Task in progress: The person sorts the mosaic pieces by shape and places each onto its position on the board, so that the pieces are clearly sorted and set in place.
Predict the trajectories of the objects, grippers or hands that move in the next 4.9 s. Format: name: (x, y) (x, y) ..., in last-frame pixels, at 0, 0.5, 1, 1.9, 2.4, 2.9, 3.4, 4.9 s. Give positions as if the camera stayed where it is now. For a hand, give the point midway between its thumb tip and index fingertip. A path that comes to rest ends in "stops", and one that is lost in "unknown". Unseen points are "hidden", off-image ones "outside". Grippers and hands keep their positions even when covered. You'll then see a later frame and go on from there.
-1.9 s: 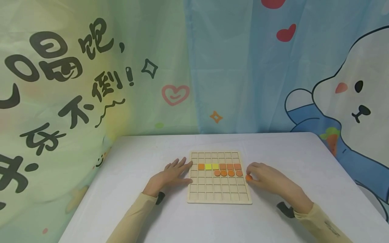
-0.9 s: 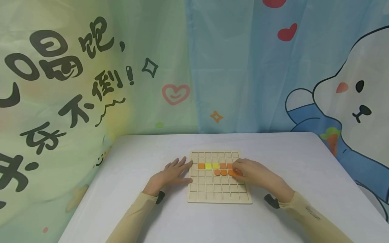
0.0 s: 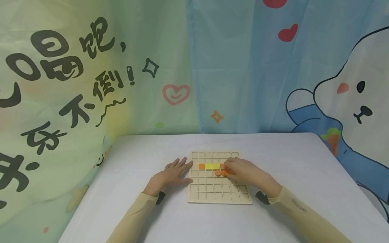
round orange mosaic piece: (227, 172) (223, 173) (219, 172) (211, 172) stops
right hand: (229, 172) (228, 173) (222, 172) (214, 171) (213, 171) (213, 171) (214, 169) (230, 171)

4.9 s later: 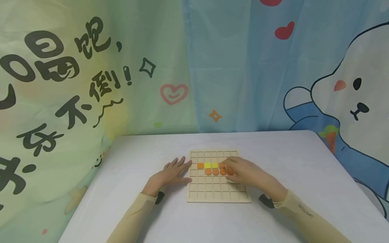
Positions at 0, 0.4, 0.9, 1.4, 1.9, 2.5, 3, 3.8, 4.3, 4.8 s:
round orange mosaic piece: (262, 180) (262, 180) (262, 180) (262, 180) (262, 180) (262, 180) (262, 179) (261, 176) (257, 174) (249, 171)
right hand: (228, 170) (234, 170) (247, 171) (260, 174) (266, 180) (265, 180) (264, 178) (262, 176) (258, 173) (251, 170)

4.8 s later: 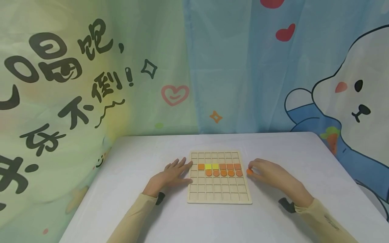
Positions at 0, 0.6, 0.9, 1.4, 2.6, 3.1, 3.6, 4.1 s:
round orange mosaic piece: (250, 172) (240, 170) (236, 169) (229, 171) (211, 173) (207, 173) (202, 172) hidden
right hand: (252, 171) (243, 170) (239, 170) (233, 171) (216, 172) (210, 172) (206, 172) unknown

